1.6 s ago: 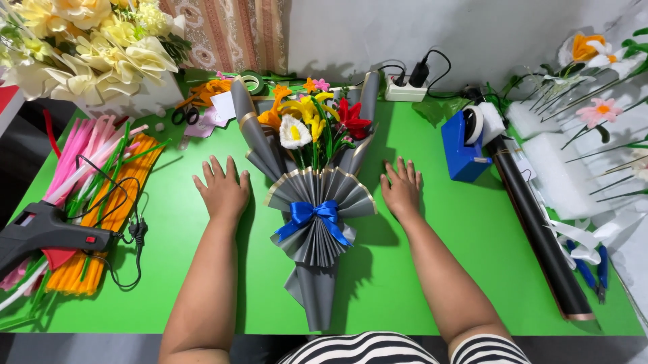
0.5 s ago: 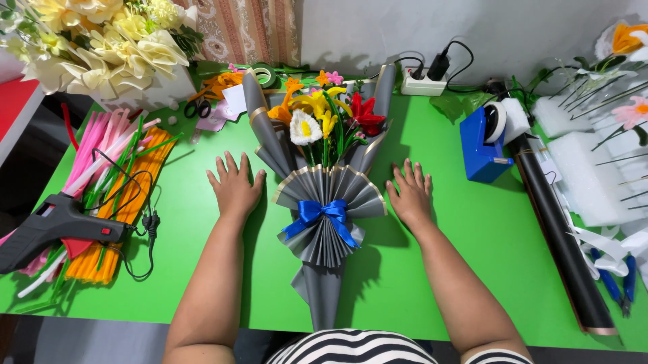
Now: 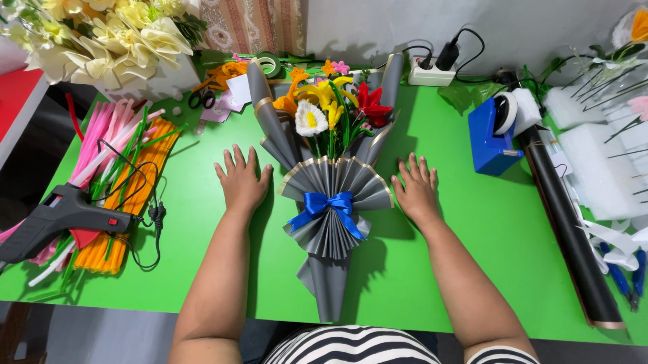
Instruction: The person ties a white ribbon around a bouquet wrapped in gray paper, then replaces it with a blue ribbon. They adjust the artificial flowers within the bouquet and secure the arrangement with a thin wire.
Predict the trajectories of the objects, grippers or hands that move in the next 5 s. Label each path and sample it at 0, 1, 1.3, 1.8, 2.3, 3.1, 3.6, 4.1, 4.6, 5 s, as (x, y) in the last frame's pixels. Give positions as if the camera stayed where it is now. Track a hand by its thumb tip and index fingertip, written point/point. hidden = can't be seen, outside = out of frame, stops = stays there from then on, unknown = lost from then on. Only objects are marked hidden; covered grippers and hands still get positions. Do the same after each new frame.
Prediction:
left hand: (270, 165)/(252, 150) (280, 173)/(263, 157) (281, 173)/(265, 157) (281, 185)/(269, 161) (260, 162)/(252, 146) (280, 126)/(239, 100) (267, 108)/(241, 95) (273, 120)/(269, 98) (279, 119)/(273, 102) (273, 112)/(272, 106)
right hand: (393, 178)/(398, 162) (385, 186)/(386, 167) (385, 186)/(388, 167) (388, 186)/(395, 169) (399, 172)/(398, 162) (370, 129)/(398, 110) (375, 121)/(391, 101) (373, 116)/(380, 111) (373, 119)/(380, 109) (373, 106)/(378, 93)

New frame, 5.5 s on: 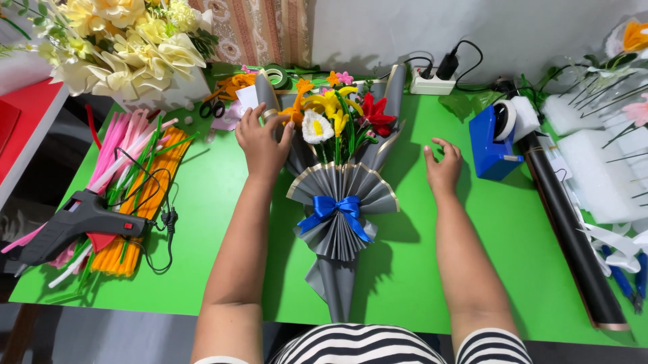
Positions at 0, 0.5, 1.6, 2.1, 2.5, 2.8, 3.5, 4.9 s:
left hand: (291, 124)/(285, 120) (253, 129)/(249, 120) (267, 158)/(262, 146) (268, 157)/(263, 145) (270, 157)/(263, 144) (268, 157)/(260, 142) (285, 171)/(271, 157) (256, 176)/(242, 160)
right hand: (427, 148)/(435, 139) (413, 156)/(417, 149) (410, 161)/(414, 151) (410, 161)/(414, 151) (411, 161)/(415, 151) (410, 161)/(415, 151) (399, 163)/(402, 151) (426, 168)/(438, 154)

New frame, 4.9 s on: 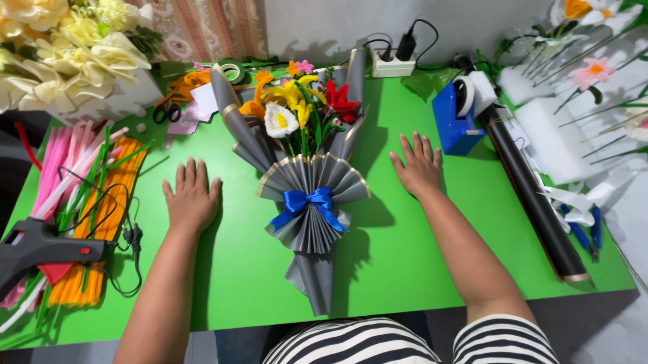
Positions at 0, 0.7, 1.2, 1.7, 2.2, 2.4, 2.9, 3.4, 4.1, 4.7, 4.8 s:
left hand: (219, 179)/(202, 164) (248, 281)/(229, 247) (272, 252)/(258, 218) (242, 178)/(240, 160) (231, 175)/(232, 167) (238, 176)/(229, 163) (237, 172)/(219, 158) (245, 178)/(230, 162) (251, 178)/(231, 162) (243, 172)/(228, 158) (237, 162)/(224, 153)
right hand: (392, 152)/(402, 136) (466, 256)/(497, 238) (373, 216)/(372, 188) (374, 150)/(381, 137) (377, 152)/(383, 139) (378, 154)/(383, 140) (384, 149)/(392, 134) (394, 145)/(399, 131) (380, 158)/(383, 143) (380, 158)/(383, 142) (380, 148)/(383, 134)

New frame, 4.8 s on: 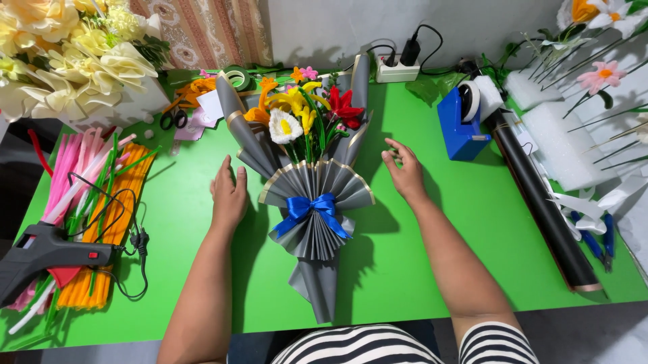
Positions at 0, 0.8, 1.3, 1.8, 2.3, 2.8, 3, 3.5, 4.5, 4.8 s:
flower bouquet wrapped in gray paper with blue bow: (309, 168) (310, 173) (287, 222) (285, 241) stops
left hand: (242, 167)/(229, 158) (272, 166)/(270, 176) (248, 206)/(249, 204) (235, 209)/(221, 209) (336, 210)/(336, 200) (344, 203)/(366, 190) (342, 197)/(368, 189) (339, 194)/(353, 192) (301, 214)/(295, 199) (312, 192)/(310, 186)
right hand: (384, 152)/(387, 138) (340, 172)/(340, 181) (324, 256)/(315, 262) (386, 204)/(389, 198) (371, 200)/(376, 207) (375, 199)/(374, 208) (376, 202)/(374, 209) (376, 204)/(375, 211) (342, 179)/(343, 164) (338, 187)/(337, 180)

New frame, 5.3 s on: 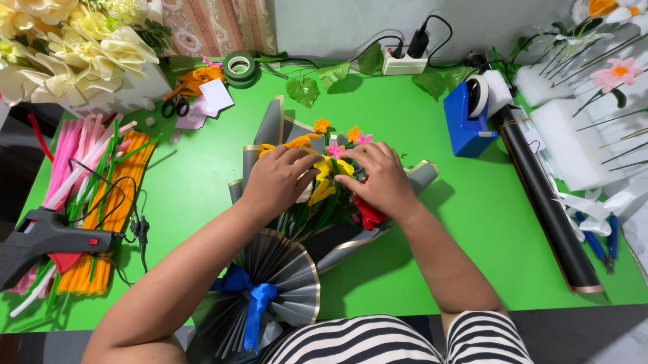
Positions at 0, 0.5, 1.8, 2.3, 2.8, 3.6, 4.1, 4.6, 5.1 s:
left hand: (317, 168)/(318, 157) (313, 179)/(314, 164) (308, 229)/(304, 208) (310, 222)/(314, 214) (310, 230)/(313, 213) (298, 224)/(307, 216) (311, 225)/(315, 203) (297, 213)/(296, 195) (289, 209)/(286, 196)
right hand: (340, 179)/(341, 156) (333, 184)/(336, 170) (312, 225)/(307, 190) (313, 223)/(307, 199) (318, 225)/(308, 195) (320, 226)/(312, 209) (332, 214)/(329, 196) (345, 196)/(343, 183) (324, 213)/(324, 204)

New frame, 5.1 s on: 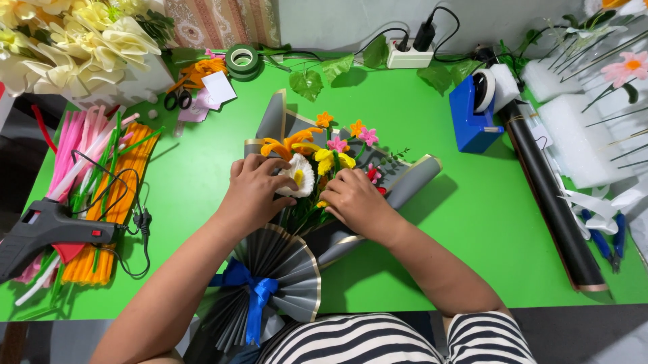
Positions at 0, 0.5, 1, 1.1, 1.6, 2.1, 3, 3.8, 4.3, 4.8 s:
flower bouquet wrapped in gray paper with blue bow: (287, 226) (287, 226) (287, 226) (287, 226) (287, 226) (287, 226) (287, 226) (287, 226) (288, 226) (289, 210)
left hand: (291, 203)/(289, 190) (312, 212)/(309, 209) (314, 209)/(309, 208) (313, 211)/(308, 207) (312, 208)/(307, 207) (315, 208)/(315, 205) (317, 206)/(314, 203) (232, 192)/(217, 164) (232, 321)/(222, 257) (213, 288)/(222, 228)
right hand: (327, 207)/(327, 198) (322, 208)/(321, 202) (320, 209)/(319, 202) (320, 208)/(318, 201) (328, 206)/(324, 191) (323, 203)/(324, 198) (331, 209)/(329, 195) (406, 144)/(405, 141) (431, 199)/(435, 200) (458, 201)/(460, 195)

